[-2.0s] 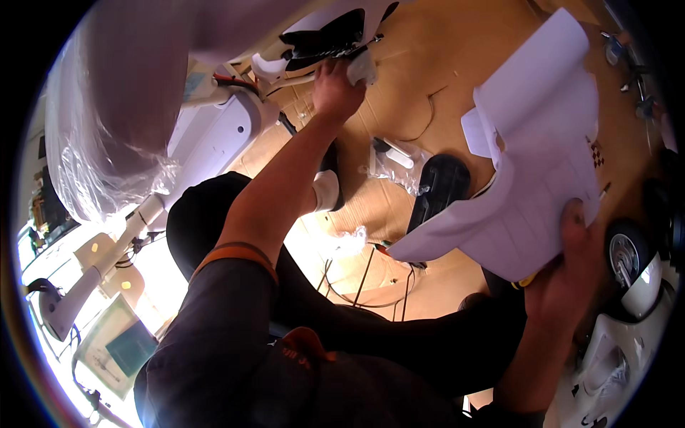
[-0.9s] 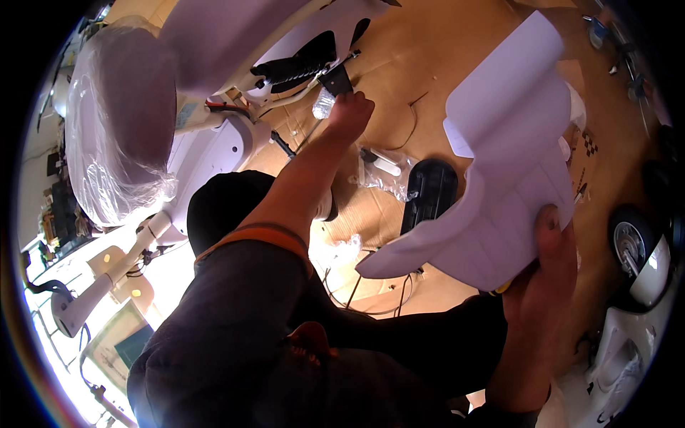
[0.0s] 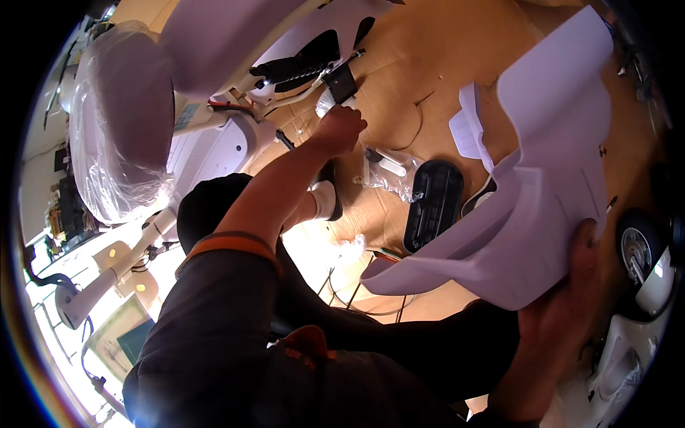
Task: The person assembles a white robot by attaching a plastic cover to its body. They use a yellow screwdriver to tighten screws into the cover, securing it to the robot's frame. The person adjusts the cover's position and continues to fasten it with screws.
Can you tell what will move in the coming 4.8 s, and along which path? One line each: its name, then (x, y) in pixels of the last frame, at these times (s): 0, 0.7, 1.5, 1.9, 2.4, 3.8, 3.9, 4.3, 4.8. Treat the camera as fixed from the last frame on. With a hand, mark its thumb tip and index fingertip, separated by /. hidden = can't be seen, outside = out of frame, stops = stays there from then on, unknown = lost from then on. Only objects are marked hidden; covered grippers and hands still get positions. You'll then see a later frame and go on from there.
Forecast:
lavender plastic footrest cover: (530, 187) (98, 218) (214, 162) (393, 118) (530, 186) (284, 264) (319, 260) (524, 137) (495, 123)
lavender plastic footrest cover: (469, 128) (469, 128) (469, 128) (469, 128) (469, 128) (469, 128) (469, 128) (469, 128) (450, 125)
yellow screwdriver: hidden (503, 292) (490, 290) (512, 276) (536, 260) (419, 254) (434, 230) (512, 167) (483, 137)
piece of bubble wrap: (327, 103) (327, 103) (347, 114) (464, 86) hidden (570, 266) stops
left hand: (357, 132)/(359, 128) (317, 121)/(316, 124) (338, 122)/(349, 120) (445, 96)/(448, 102) (542, 224)/(537, 218) (307, 188)/(337, 188) (346, 209)/(347, 217) (378, 246)/(382, 216) (363, 241)/(363, 213)
right hand: (598, 224)/(570, 198) (572, 205)/(551, 177) (556, 200)/(538, 173) (557, 193)/(546, 186) (605, 186)/(579, 164) (388, 194)/(397, 196) (417, 166)/(424, 171) (533, 139)/(529, 141) (482, 143)/(486, 138)

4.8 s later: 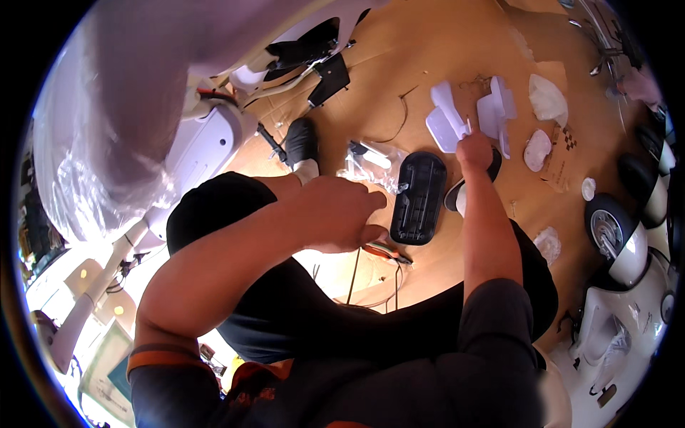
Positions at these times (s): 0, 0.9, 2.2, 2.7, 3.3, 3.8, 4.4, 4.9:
lavender plastic footrest cover: (446, 120) (329, 137) (297, 77) (297, 73) (293, 76) (292, 79) stops
yellow screwdriver: (467, 131) hidden (338, 119) stops
left hand: (380, 234)/(373, 206) (323, 128)/(329, 122) (264, 93)/(303, 105) (261, 91)/(302, 101) (260, 90)/(299, 100) (261, 91)/(300, 100) (260, 91)/(298, 99) (261, 90)/(302, 104)
right hand: (465, 136)/(469, 132) (346, 100)/(340, 89) (341, 84)/(336, 92) (339, 86)/(335, 89) stops

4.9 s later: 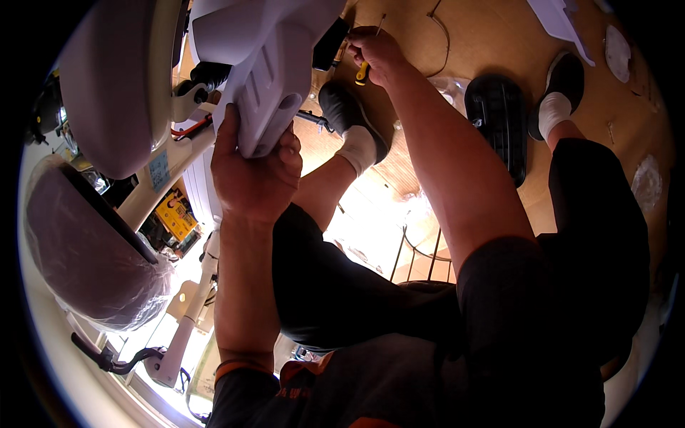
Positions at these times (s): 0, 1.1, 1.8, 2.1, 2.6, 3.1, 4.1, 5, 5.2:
yellow screwdriver: (364, 68) (364, 71) (369, 74) (369, 73) (375, 74) (351, 98) stops
right hand: (351, 32)/(347, 36) (345, 39)/(350, 37) (348, 37)/(349, 42) (350, 33)/(348, 39) (359, 39)/(355, 42) (332, 59)/(331, 73) stops

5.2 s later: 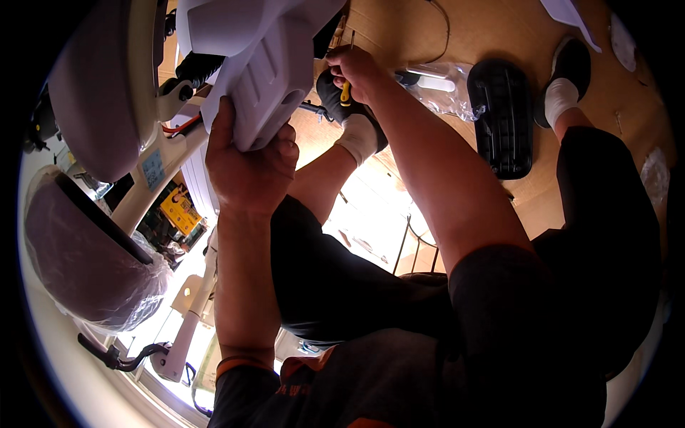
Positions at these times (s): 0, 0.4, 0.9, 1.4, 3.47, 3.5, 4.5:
lavender plastic footrest cover: (268, 62) (267, 63) (268, 61) (282, 65) (288, 69) (289, 68) (297, 73)
left hand: (220, 104)/(272, 91) (221, 104)/(272, 93) (220, 104)/(271, 92) (234, 110)/(272, 89) (241, 108)/(284, 95) stops
right hand: (327, 53)/(329, 61) (327, 54)/(327, 63) (332, 46)/(331, 60) (330, 55)/(326, 68) (326, 56)/(330, 56) (326, 56)/(330, 55) (320, 66)/(318, 63)

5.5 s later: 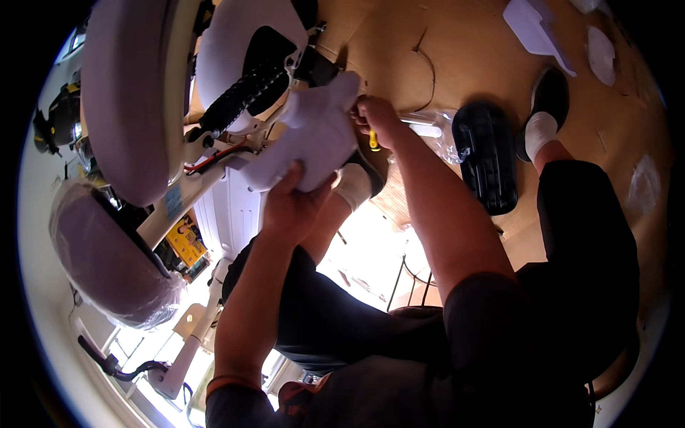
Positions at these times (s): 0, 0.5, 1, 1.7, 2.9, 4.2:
lavender plastic footrest cover: (308, 137) (333, 97) (313, 85) (320, 91) (300, 95) (300, 95)
yellow screwdriver: (372, 137) (400, 130) (359, 83) (379, 72) hidden (534, 247)
left hand: (292, 164)/(305, 154) (337, 115)/(338, 100) (303, 99)/(315, 87) (301, 101)/(313, 94) (340, 97)/(363, 87) (452, 190)/(459, 188)
right hand: (355, 105)/(356, 112) (365, 98)/(366, 97) (335, 82)/(351, 87) (355, 84)/(363, 72) (353, 110)/(355, 100) (539, 223)/(546, 183)

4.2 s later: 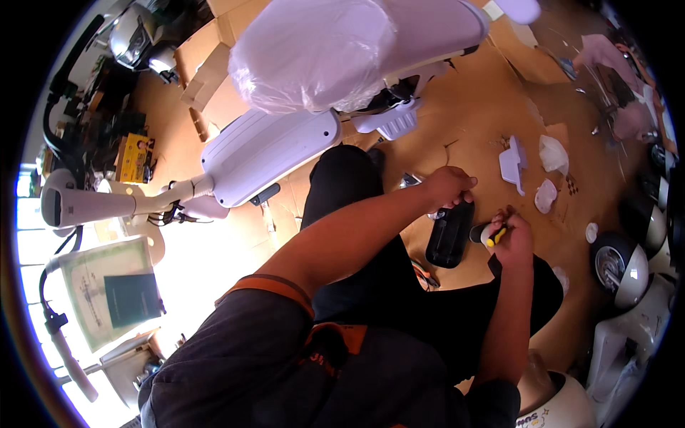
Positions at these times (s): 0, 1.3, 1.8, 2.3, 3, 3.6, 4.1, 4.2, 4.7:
yellow screwdriver: (497, 235) (473, 204) (478, 201) (468, 194) (476, 197) (484, 200) (491, 175) (490, 167) (458, 163)
small dark screw: hidden (456, 169) (457, 169) (458, 165) (477, 171) (470, 161) (477, 131) (476, 124) (446, 131)
left hand: (474, 183)/(472, 189) (455, 157)/(455, 162) (456, 162)/(456, 165) (462, 159)/(456, 159) (480, 156)/(479, 166) (454, 130)/(453, 136) (359, 2)/outside (363, 6)/outside outside
right hand: (504, 214)/(507, 202) (474, 212)/(473, 202) (479, 210)/(480, 198) (468, 202)/(467, 194) (475, 204)/(472, 192) (483, 207)/(481, 196) (490, 182)/(488, 173) (491, 174)/(488, 166) (457, 166)/(456, 161)

